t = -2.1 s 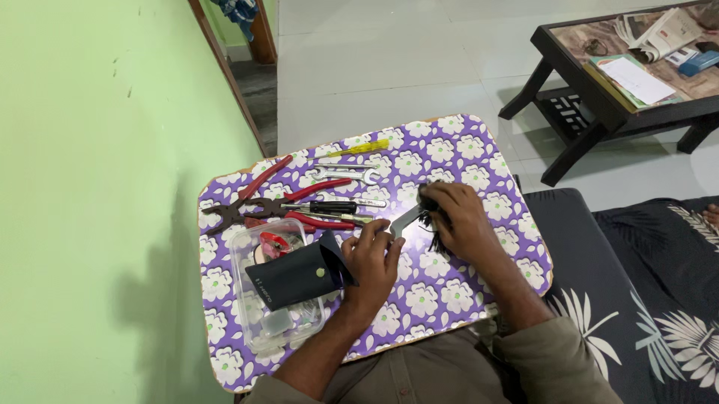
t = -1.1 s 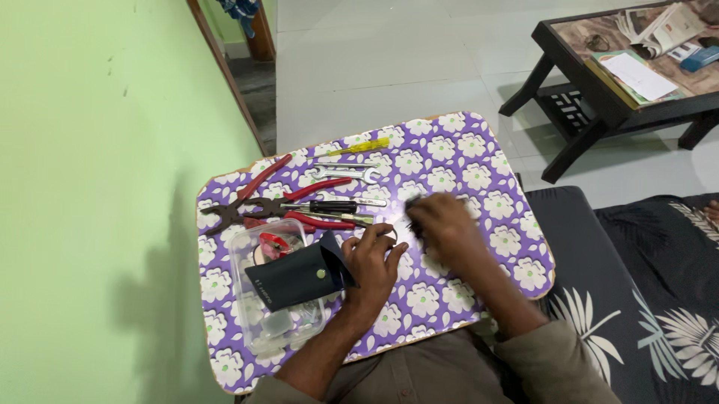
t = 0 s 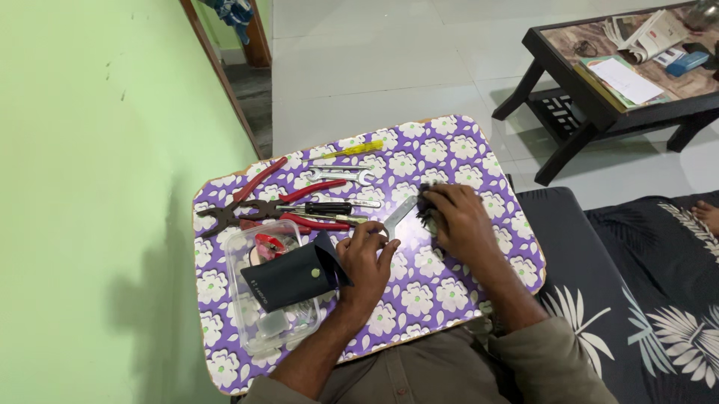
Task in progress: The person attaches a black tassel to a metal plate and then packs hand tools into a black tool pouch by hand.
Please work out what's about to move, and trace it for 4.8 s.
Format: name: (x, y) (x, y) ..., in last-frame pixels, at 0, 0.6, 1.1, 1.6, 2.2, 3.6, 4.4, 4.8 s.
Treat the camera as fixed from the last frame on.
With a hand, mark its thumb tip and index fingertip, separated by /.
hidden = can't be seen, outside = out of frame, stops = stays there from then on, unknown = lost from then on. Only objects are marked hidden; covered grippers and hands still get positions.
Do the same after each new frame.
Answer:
flat bent metal plate: (398, 215) (392, 235) (404, 222) (401, 221) (397, 225) hidden (399, 209) (392, 225)
black tassel: (428, 210) (404, 230) (431, 209) (424, 213) (417, 226) (399, 227) (398, 231) (410, 229)
right hand: (432, 216)/(424, 195) (407, 239)/(395, 226) (439, 213)/(425, 197) (430, 221)/(419, 201) (422, 229)/(410, 213) (407, 239)/(394, 226) (412, 238)/(396, 220) (413, 232)/(402, 219)

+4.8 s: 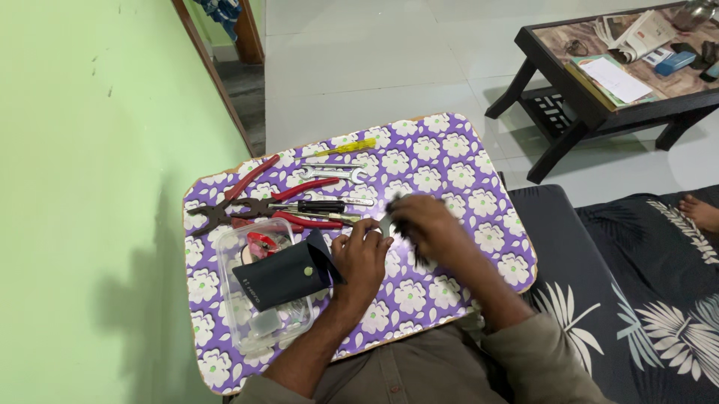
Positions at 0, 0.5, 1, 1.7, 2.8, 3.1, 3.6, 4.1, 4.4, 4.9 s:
flat bent metal plate: (386, 222) (388, 238) (383, 231) (399, 235) (379, 232) (388, 228) (377, 230) (390, 227) stops
black tassel: (404, 227) (411, 219) (397, 223) (421, 203) (397, 232) (411, 222) (395, 234) (417, 218) (396, 235) (420, 212)
left hand: (390, 240)/(382, 239) (375, 228)/(374, 241) (371, 225)/(375, 223) (378, 232)/(378, 214) (372, 234)/(378, 217) (373, 228)/(373, 220) (365, 232)/(373, 218) stops
right hand: (407, 230)/(396, 217) (407, 238)/(399, 206) (421, 239)/(397, 222) (430, 212)/(422, 196) (410, 243)/(397, 231) (414, 231)/(404, 196) (412, 247)/(394, 229) (426, 218)/(410, 202) (414, 238)/(390, 229) (432, 212)/(414, 200)

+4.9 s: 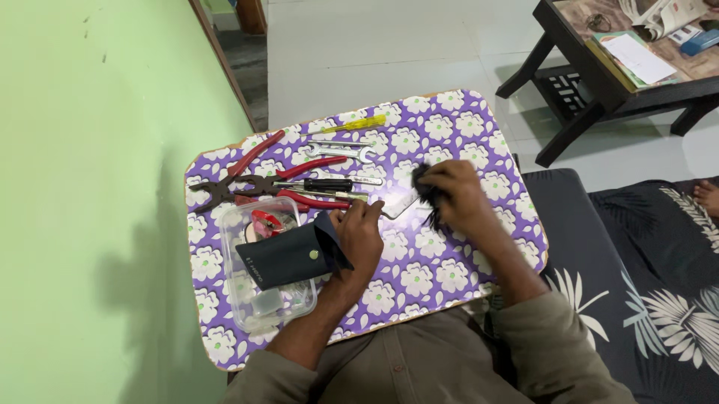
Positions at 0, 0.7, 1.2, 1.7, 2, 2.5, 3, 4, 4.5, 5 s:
black tassel: (428, 194) (419, 204) (411, 207) (412, 206) (410, 209) (420, 198) (407, 211) (400, 221) (426, 188) (417, 202)
left hand: (371, 215)/(382, 202) (379, 216)/(384, 202) (377, 215)/(383, 202) (374, 216)/(382, 203) (378, 214)/(384, 203) (380, 214)/(384, 203) (379, 216)/(384, 202) (378, 213)/(383, 202) (379, 212)/(381, 202) (386, 210)/(380, 214)
right hand: (440, 195)/(423, 181) (419, 208)/(409, 188) (416, 212)/(400, 198) (417, 209)/(405, 197) (417, 216)/(402, 200) (427, 204)/(408, 184) (417, 221)/(399, 203) (417, 226)/(396, 212) (435, 191)/(421, 172) (425, 208)/(411, 189)

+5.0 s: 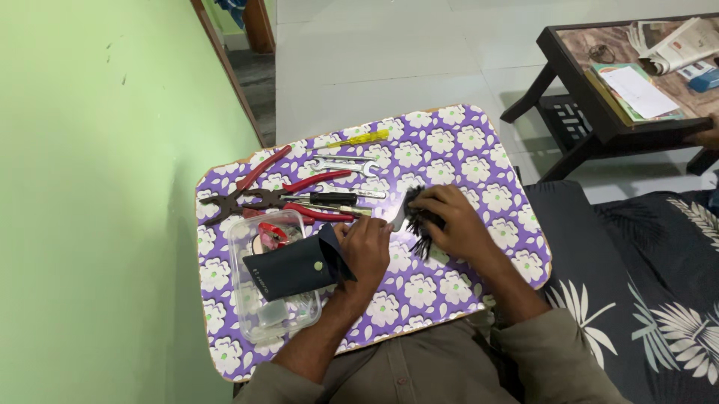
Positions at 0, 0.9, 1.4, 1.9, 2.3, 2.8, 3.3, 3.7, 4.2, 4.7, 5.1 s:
flat bent metal plate: (400, 215) (401, 232) (399, 225) (402, 218) (406, 211) (399, 214) (391, 230) (399, 223) (400, 221) (396, 226) (390, 235)
black tassel: (420, 218) (416, 240) (419, 228) (432, 229) (427, 220) (430, 212) (407, 224) (422, 221) (430, 210) (411, 220) (403, 232)
left hand: (390, 226)/(384, 229) (407, 238)/(402, 222) (394, 234)/(388, 232) (392, 229)/(390, 218) (402, 239)/(398, 217) (398, 235)/(390, 217) (398, 235)/(392, 219) (403, 242)/(394, 217) (402, 241)/(397, 220) (402, 239)/(396, 218) (400, 239)/(392, 223)
right hand: (428, 223)/(414, 205) (412, 236)/(404, 223) (410, 228)/(407, 212) (414, 220)/(422, 204) (431, 220)/(422, 191) (438, 209)/(428, 190) (415, 234)/(401, 219) (427, 222)/(411, 202) (436, 207)/(427, 189) (420, 223)/(407, 203) (411, 235)/(397, 217)

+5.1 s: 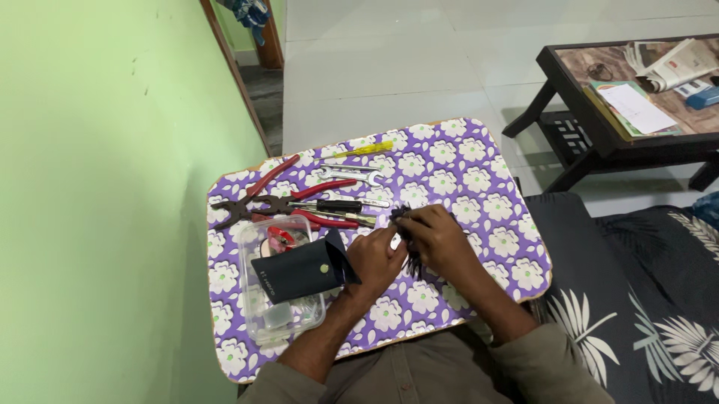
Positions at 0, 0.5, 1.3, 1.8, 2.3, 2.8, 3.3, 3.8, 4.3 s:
flat bent metal plate: (395, 239) (403, 226) (403, 228) (399, 233) (404, 224) (403, 225) (406, 223) (410, 221) (404, 218)
black tassel: (408, 236) (428, 218) (419, 223) (415, 226) (428, 219) (424, 215) (433, 215) (433, 221) (431, 229)
left hand: (405, 243)/(398, 227) (406, 244)/(400, 225) (408, 242)/(402, 222) (407, 243)/(399, 222) (407, 242)/(401, 222) (407, 242)/(401, 221) (406, 243)/(403, 219) (401, 233)/(395, 239) (391, 225)/(385, 239)
right hand: (416, 239)/(402, 221) (439, 216)/(426, 197) (427, 222)/(415, 207) (424, 225)/(412, 215) (437, 217)/(427, 200) (425, 222)/(421, 197) (426, 218)/(428, 189) (428, 218)/(425, 208) (427, 220)/(420, 208)

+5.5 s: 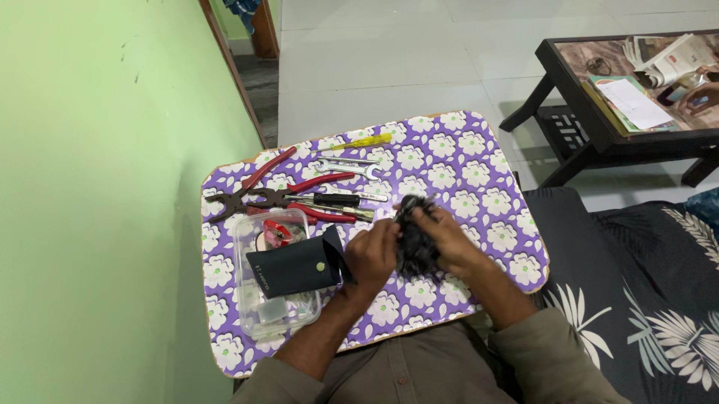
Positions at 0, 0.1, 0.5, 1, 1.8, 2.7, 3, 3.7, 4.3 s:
black tassel: (416, 238) (415, 242) (419, 232) (444, 220) (421, 213) (401, 226) (405, 223) (408, 218) (414, 215)
left hand: (394, 225)/(393, 226) (396, 227)/(394, 227) (397, 226)/(395, 226) (403, 232)/(400, 206) (400, 233)/(394, 211) (397, 236)/(394, 228) (399, 234)/(394, 220) (401, 233)/(392, 234) (398, 232)/(388, 237)
right hand: (416, 212)/(400, 213) (409, 208)/(402, 217) (420, 203)/(413, 209) (437, 193)/(433, 196) (440, 212)/(417, 198) (417, 235)/(397, 211) (415, 227)/(398, 211) (422, 226)/(407, 205) (425, 218)/(410, 197)

